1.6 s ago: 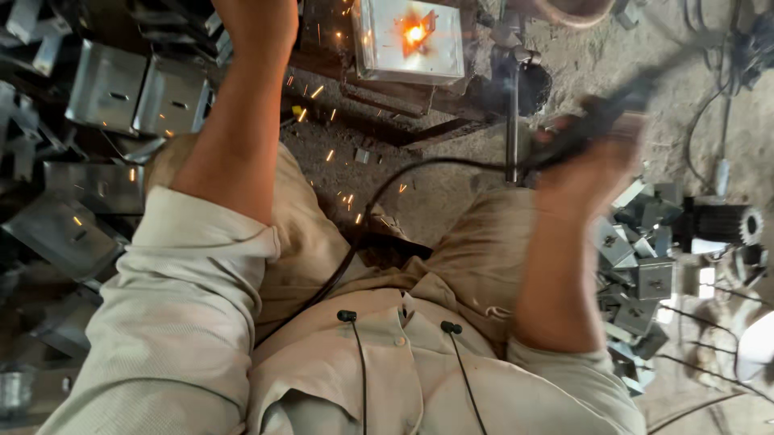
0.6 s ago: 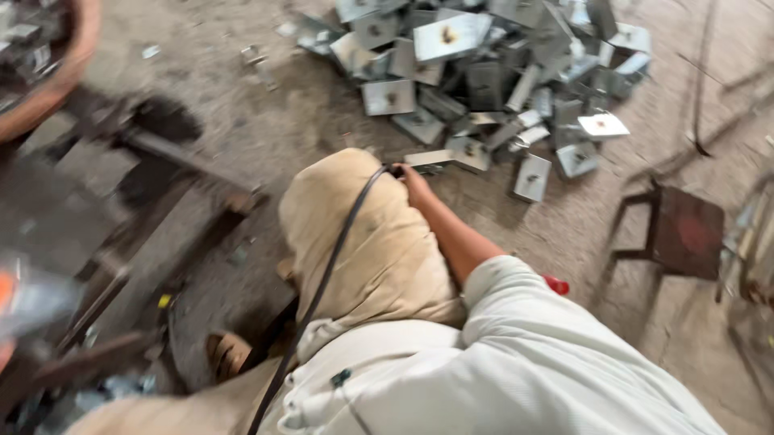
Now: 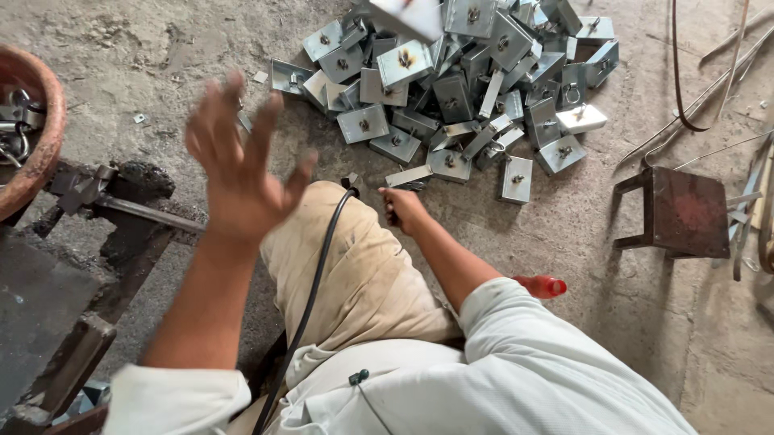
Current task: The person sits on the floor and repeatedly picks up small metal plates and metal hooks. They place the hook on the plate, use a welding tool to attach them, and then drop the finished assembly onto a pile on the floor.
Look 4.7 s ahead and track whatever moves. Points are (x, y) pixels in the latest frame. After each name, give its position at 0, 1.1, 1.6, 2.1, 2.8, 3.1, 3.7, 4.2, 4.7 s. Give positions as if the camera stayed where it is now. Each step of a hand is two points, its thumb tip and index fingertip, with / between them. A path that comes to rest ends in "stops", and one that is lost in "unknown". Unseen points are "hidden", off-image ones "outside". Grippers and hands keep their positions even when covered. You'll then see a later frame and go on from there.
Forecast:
slotted metal plate: hidden outside outside outside (127, 406) (183, 343) (155, 355) (150, 360) (215, 329)
left hand: (309, 157)/(266, 96) outside outside outside outside outside/(113, 430) outside (37, 298)/(32, 295) (136, 151)/(117, 158)
right hand: (382, 188)/(390, 200) (204, 337)/(206, 334) (224, 345)/(223, 340) (232, 338)/(230, 332) outside/(150, 387) (206, 352)/(200, 336) (208, 359)/(194, 377) (191, 363)/(164, 356) (196, 345)/(175, 329)

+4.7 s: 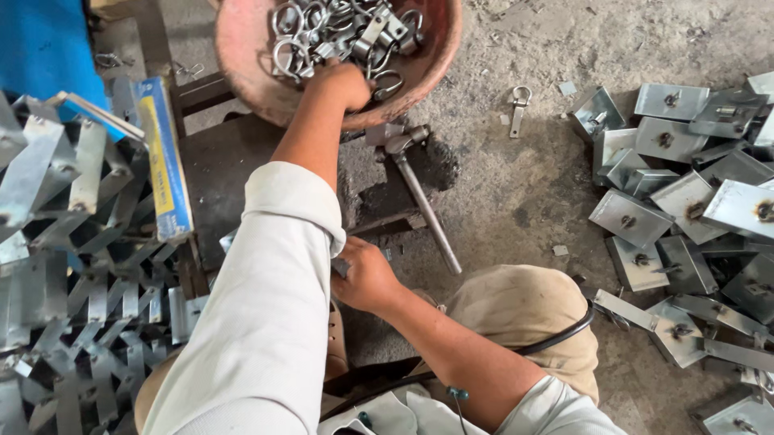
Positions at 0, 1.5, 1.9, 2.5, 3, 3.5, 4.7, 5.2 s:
slotted metal plate: (337, 261) (256, 269) stops
metal ring hook with tab: hidden (301, 231) (300, 213) (308, 212) (321, 207) (324, 204) (344, 239) (359, 321)
ball-peen hammer: (421, 196) (421, 196) (421, 196) (382, 181) (305, 212) (341, 244) (376, 201) (374, 227)
left hand: (372, 83)/(353, 81) (198, 246)/(208, 250) (195, 246)/(200, 250) (201, 250)/(199, 254) (220, 246)/(221, 251) (219, 246)/(222, 248) (227, 274)/(235, 272) (244, 150)/(243, 151)
right hand: (328, 273)/(321, 249) (346, 248)/(349, 234) (351, 243)/(351, 232) (390, 231)/(392, 199) (294, 299)/(295, 276) (322, 326)/(315, 306) (372, 262)/(379, 235) (362, 261)/(365, 252)

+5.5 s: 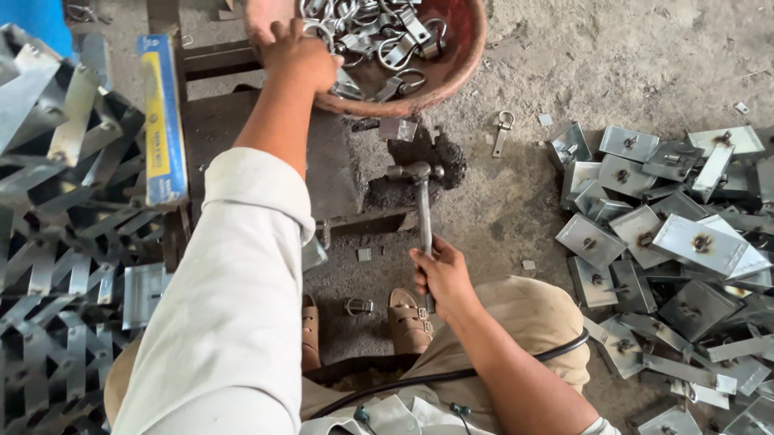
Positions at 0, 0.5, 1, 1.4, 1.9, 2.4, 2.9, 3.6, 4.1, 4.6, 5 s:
slotted metal plate: (310, 248) (310, 248) (310, 248) (310, 248) (310, 248) (310, 248) (295, 235) (272, 209) (269, 209) (247, 205) (248, 212)
metal ring hook with tab: hidden hidden hidden (315, 120) (247, 233) (280, 249) (275, 238) (278, 218) (279, 214) (239, 204) (241, 208)
ball-peen hammer: (423, 224) (425, 218) (424, 229) (413, 228) (406, 246) (407, 248) (381, 260) (342, 261) (337, 240) (410, 209) (405, 227)
left hand: (341, 62)/(319, 51) (331, 57)/(293, 37) (334, 74)/(295, 71) (262, 102)/(278, 100) (248, 210)/(247, 206) (286, 230)/(283, 225) (267, 220)/(255, 203) (253, 203)/(248, 197) (248, 193)/(239, 198) (286, 269)/(268, 248) (247, 201)/(238, 191)
right hand: (412, 253)/(417, 238) (413, 252)/(419, 234) (410, 257)/(412, 242) (403, 252)/(405, 241) (412, 259)/(418, 257) (414, 259)/(418, 255) (415, 282)/(426, 258) (404, 284)/(412, 249) (387, 267)/(390, 233) (443, 241)/(441, 214) (444, 244)/(457, 218)

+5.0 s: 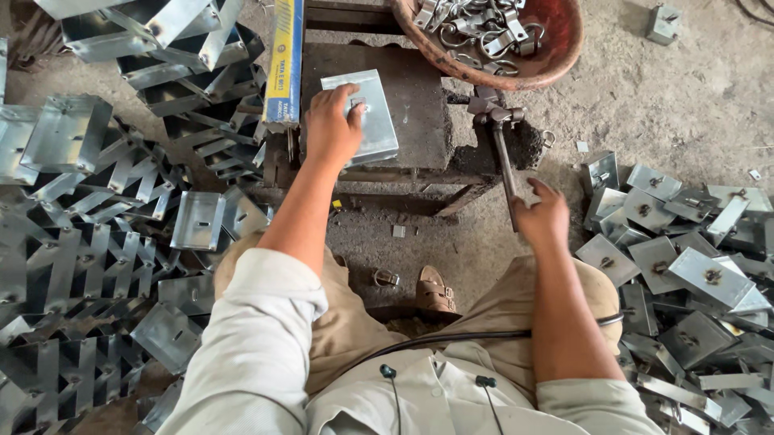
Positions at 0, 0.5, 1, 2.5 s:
left hand: (361, 106)/(356, 95) (358, 93)/(356, 93) (356, 94)/(356, 93) (316, 118)/(316, 118)
right hand: (516, 198)/(532, 179) (595, 254)/(614, 240) (590, 262)/(597, 259) (747, 250)/(748, 245)

